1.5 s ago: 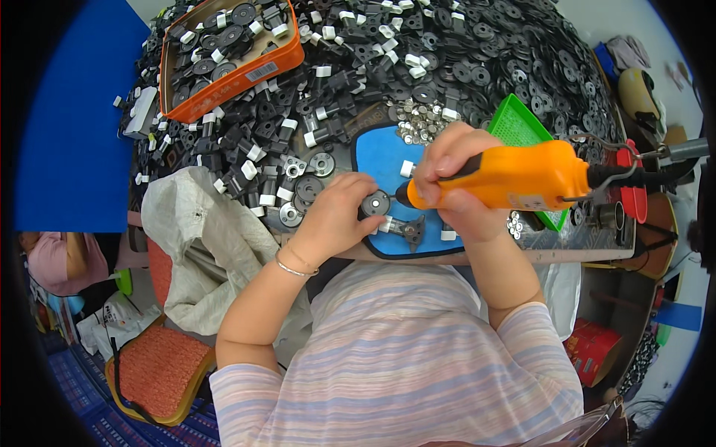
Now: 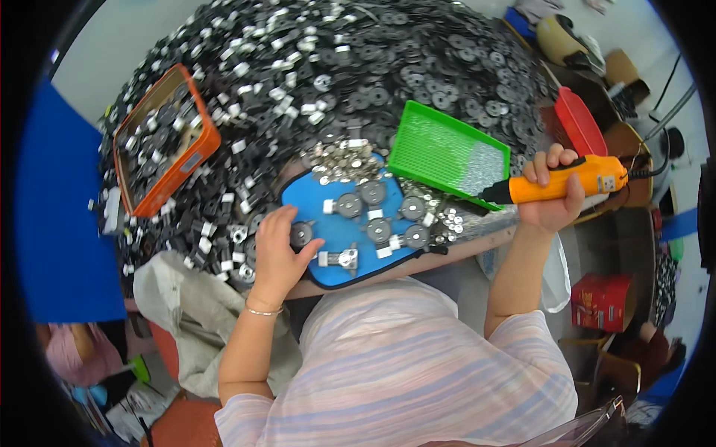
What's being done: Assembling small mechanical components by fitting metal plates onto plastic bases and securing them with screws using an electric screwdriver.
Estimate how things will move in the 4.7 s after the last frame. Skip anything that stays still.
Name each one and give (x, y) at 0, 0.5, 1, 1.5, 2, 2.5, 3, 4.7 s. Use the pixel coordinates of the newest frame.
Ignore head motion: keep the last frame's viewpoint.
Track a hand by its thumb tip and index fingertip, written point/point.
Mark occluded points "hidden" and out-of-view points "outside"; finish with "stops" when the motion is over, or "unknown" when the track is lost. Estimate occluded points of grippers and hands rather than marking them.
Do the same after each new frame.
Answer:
orange electric screwdriver: (559, 182) (583, 219) (581, 221) (576, 220) (591, 217) (555, 204) (547, 193) (546, 197)
green screw tray: (450, 154) (451, 156) (434, 129) (449, 143) (476, 171) (466, 166) stops
left hand: (319, 240)/(298, 209) (408, 133)/(388, 129) (378, 115)/(369, 114) (430, 163)/(416, 156) (468, 215)/(477, 226) (420, 295)/(418, 266) (334, 281)/(330, 246) (359, 270)/(344, 242)
right hand: (576, 181)/(565, 159) (575, 223)/(573, 202) (569, 223)/(569, 205) (564, 225)/(563, 206) (573, 220)/(578, 200) (552, 213)/(546, 187) (545, 194)/(541, 170) (549, 200)/(544, 174)

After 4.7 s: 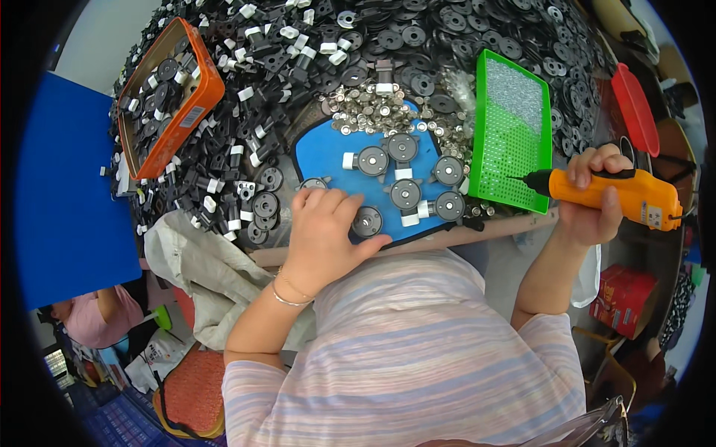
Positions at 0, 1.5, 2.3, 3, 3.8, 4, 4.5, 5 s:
orange electric screwdriver: (606, 193) (594, 156) (606, 183) (482, 201) (604, 205) (598, 204) (585, 197) (591, 239)
black round component with white tab: (366, 222) (394, 218) stops
left hand: (377, 238)/(363, 205) (401, 237)/(387, 201) stops
right hand: (610, 198)/(609, 163) (570, 150)/(574, 128) (604, 191)/(598, 153) (410, 240)/(415, 205) (606, 223)/(597, 185) (579, 209)/(581, 180) (564, 199)/(566, 175) (587, 266)/(584, 222)

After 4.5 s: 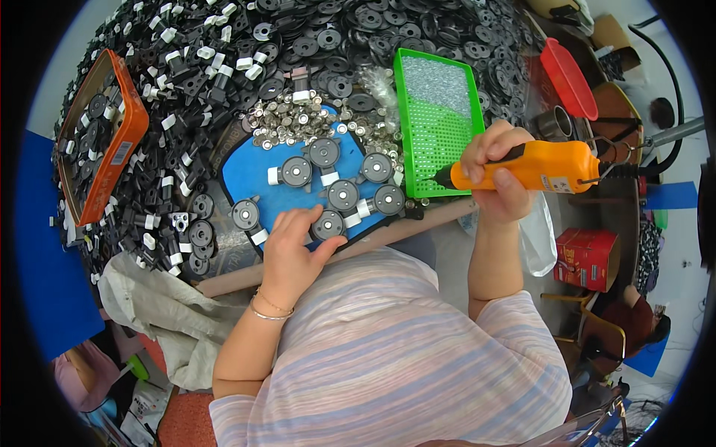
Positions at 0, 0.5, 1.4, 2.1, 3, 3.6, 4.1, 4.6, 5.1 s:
orange electric screwdriver: (520, 169) (532, 209) (422, 207) (468, 208) (522, 164) (522, 163) (517, 161) (542, 180) (390, 218)
right hand: (497, 175)/(496, 151) (533, 237)/(521, 194) (365, 245)/(363, 214) (452, 280)/(427, 244) (502, 173)/(498, 143) (503, 171)/(502, 145) (497, 168)/(498, 144) (548, 195)/(539, 157) (332, 270)/(329, 232)

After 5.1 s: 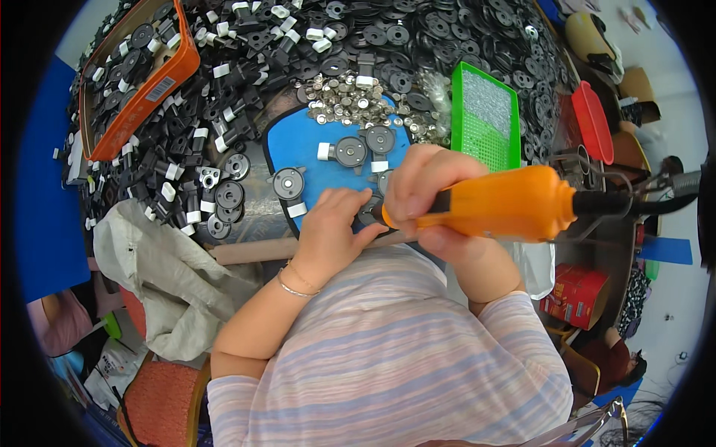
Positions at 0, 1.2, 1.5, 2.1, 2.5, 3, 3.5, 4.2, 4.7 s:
orange electric screwdriver: (481, 206) (578, 192) (563, 200) (554, 198) (568, 208) (386, 153) (366, 165) (562, 170) (559, 168)
black round component with white tab: (289, 183) (289, 183) (289, 183) (289, 183) (289, 183) (309, 186) (308, 187) (330, 192) (328, 193)
left hand: (377, 230)/(368, 195) (381, 231)/(366, 196) (378, 228)/(362, 192) (376, 229)/(358, 189) (303, 207)/(278, 164) (323, 203)/(303, 173) (321, 203)/(303, 173) (337, 212)/(326, 176) (334, 211)/(324, 177)
right hand: (418, 247)/(416, 210) (579, 204)/(570, 173) (549, 205)/(548, 179) (536, 202)/(537, 180) (576, 229)/(571, 190) (315, 210)/(312, 166) (294, 226)/(290, 199) (536, 162)/(543, 146) (535, 162)/(537, 143)

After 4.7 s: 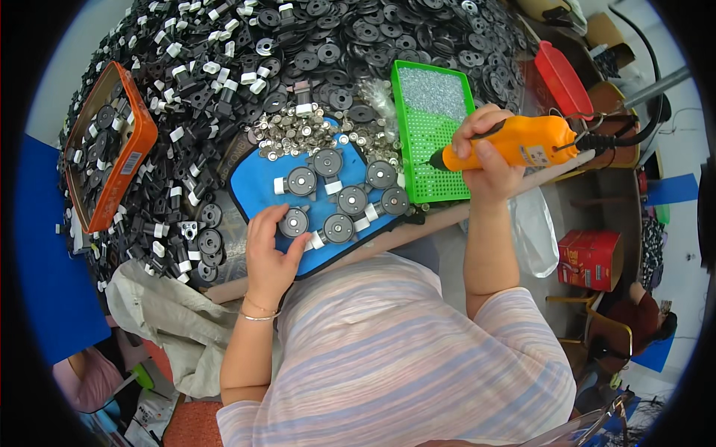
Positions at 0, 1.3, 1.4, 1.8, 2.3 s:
orange electric screwdriver: (509, 145) (295, 189) (301, 190) (445, 108) (500, 161)
left hand: (305, 237)/(287, 209) (313, 234)/(296, 210) (314, 236)/(296, 211) (303, 230)/(284, 191) (333, 189)/(345, 160)
right hand: (479, 146)/(479, 125) (247, 248)/(245, 228) (251, 248)/(247, 228) (507, 115)/(460, 79) (513, 178)/(491, 147)

